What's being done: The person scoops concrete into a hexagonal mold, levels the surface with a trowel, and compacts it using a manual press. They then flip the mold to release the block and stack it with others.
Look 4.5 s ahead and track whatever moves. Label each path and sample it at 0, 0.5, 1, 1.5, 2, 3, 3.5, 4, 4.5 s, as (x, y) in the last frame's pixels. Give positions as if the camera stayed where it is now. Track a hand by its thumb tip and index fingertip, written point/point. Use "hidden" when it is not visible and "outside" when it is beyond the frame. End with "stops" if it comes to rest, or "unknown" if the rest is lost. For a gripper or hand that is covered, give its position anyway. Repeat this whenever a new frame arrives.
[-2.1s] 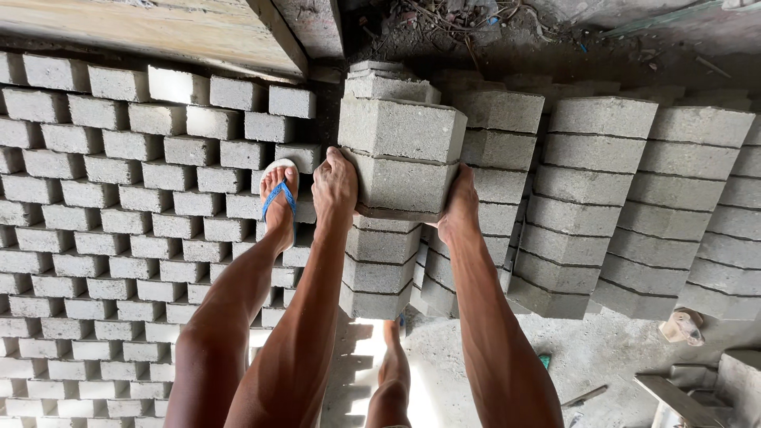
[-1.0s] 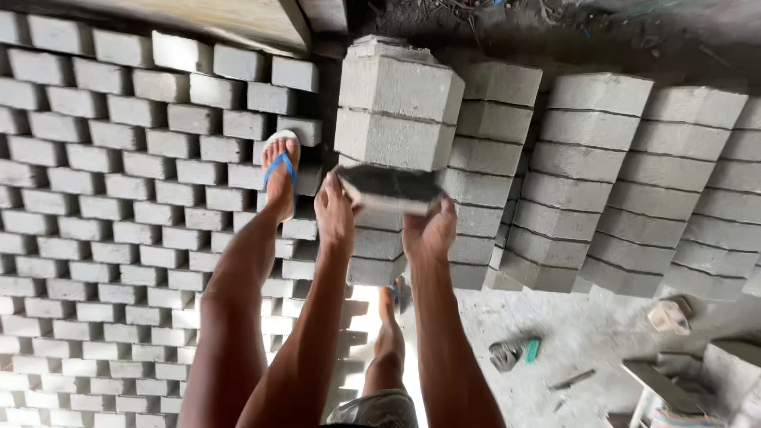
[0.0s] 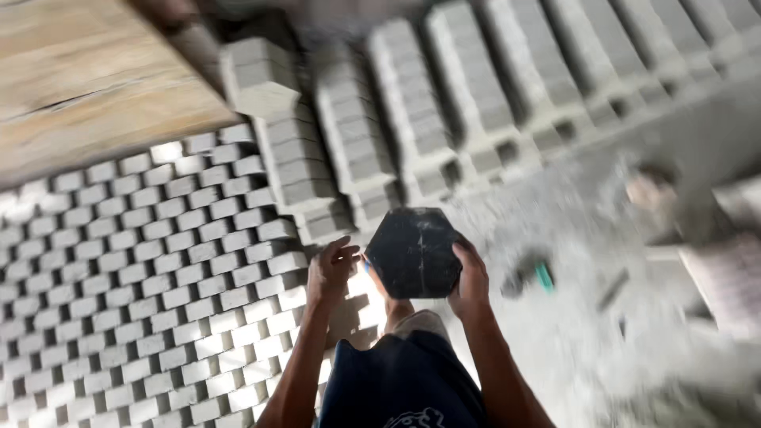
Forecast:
black hexagonal plate: (414, 253) (625, 352) outside outside outside outside stops
steel hexagonal mold with handles: hidden hidden outside outside outside outside outside (755, 249) outside
left hand: (349, 258)/(349, 247) (599, 332)/(583, 325) outside outside outside outside outside (746, 212)/(733, 211) outside
right hand: (454, 271)/(453, 247) (717, 409)/(712, 394) outside outside outside outside outside outside outside

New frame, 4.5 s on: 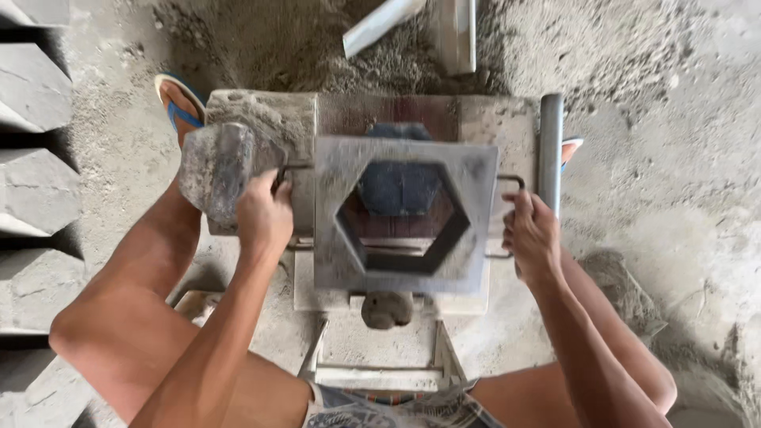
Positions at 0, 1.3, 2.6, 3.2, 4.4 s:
steel hexagonal mold with handles: (404, 215) hidden (392, 158) stops
flat rectangular scraper: (380, 26) outside outside outside (365, 100)
flat rectangular scraper: (458, 36) outside outside outside (415, 104)
left hand: (287, 191)/(283, 183) outside outside/(341, 12) outside (371, 158)/(359, 137)
right hand: (525, 200)/(500, 205) outside outside/(478, 1) outside (422, 166)/(427, 102)

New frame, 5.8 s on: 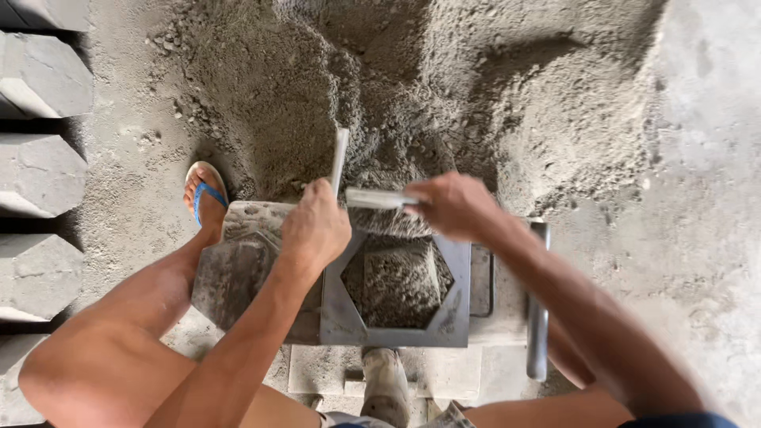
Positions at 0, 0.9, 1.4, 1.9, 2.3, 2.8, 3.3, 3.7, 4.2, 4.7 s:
flat rectangular scraper: (339, 166) (401, 227) (391, 161) (413, 125) (406, 136) stops
flat rectangular scraper: (383, 199) (421, 377) (524, 295) (486, 120) (469, 142) stops
wooden hexagonal tamper: hidden hidden hidden hidden (254, 342) (203, 394) (172, 426) (131, 410) (355, 317) (439, 282)
metal pipe: (537, 303) (537, 303) (537, 303) (537, 303) (537, 303) (537, 303) (537, 303) (537, 303) (537, 303) (537, 288)
left hand: (338, 219)/(327, 197) (371, 267)/(393, 242) (365, 200)/(384, 171) (395, 146)/(400, 136) (332, 181)/(319, 196) (245, 243)/(255, 266) (211, 418)/(176, 399) (150, 416)/(123, 395) (412, 325)/(380, 265) (479, 305)/(454, 259)
right hand: (418, 210)/(403, 203) (464, 375)/(441, 376) (527, 307)/(527, 317) (490, 130)/(490, 132) (504, 246)/(508, 254) (420, 255)/(420, 277) outside (17, 388)/(45, 409) (536, 277)/(549, 259) (541, 280)/(557, 268)

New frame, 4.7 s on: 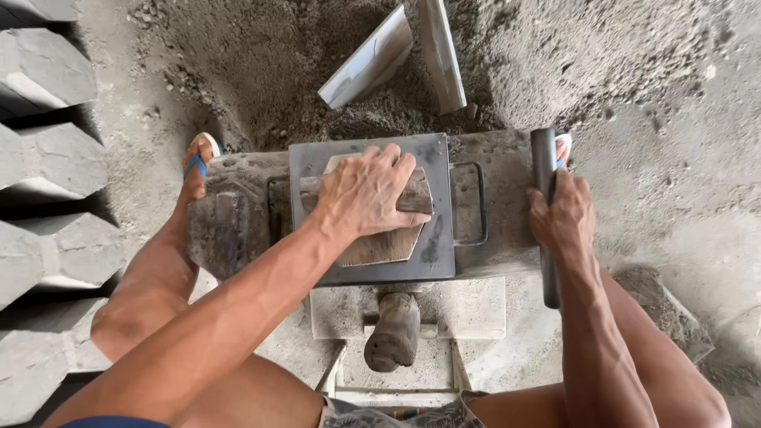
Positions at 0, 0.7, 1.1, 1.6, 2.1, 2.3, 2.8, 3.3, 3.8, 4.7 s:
wooden hexagonal tamper: (376, 209) (355, 225) (350, 219) (361, 222) (369, 216) (362, 221) (370, 213) (172, 246) (184, 391) (213, 355)
metal pipe: (548, 219) (332, 383) (360, 296) (378, 325) (392, 307) (439, 300) (460, 237) (470, 231) stops
left hand: (430, 232)/(401, 184) (348, 250)/(327, 209) (342, 242)/(325, 208) (334, 248)/(322, 213) (338, 242)/(325, 211) (362, 225)/(343, 210) (393, 242)/(373, 201) (205, 264)/(190, 212) (205, 389)/(185, 370) (332, 228)/(293, 196)
right hand: (531, 203)/(554, 187) (355, 302)/(376, 299) (346, 257)/(350, 285) (374, 280)/(370, 323) (364, 286)/(376, 313) (456, 299)/(428, 275) (476, 263)/(498, 245) (183, 254)/(169, 218) (155, 415)/(154, 384) (342, 231)/(338, 186)

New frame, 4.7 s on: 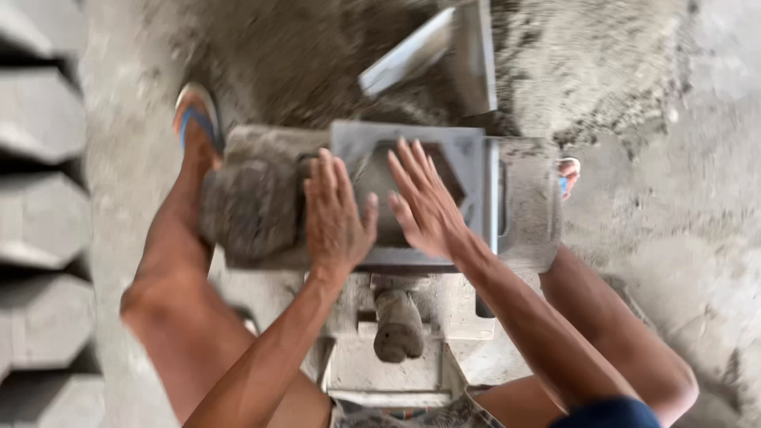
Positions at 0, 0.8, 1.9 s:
long metal trowel blade: hidden (675, 385) (742, 402)
left hand: (373, 202)/(340, 166) outside/(741, 393) outside
right hand: (393, 202)/(391, 159) (664, 398)/(663, 398) (720, 403)/(729, 411)

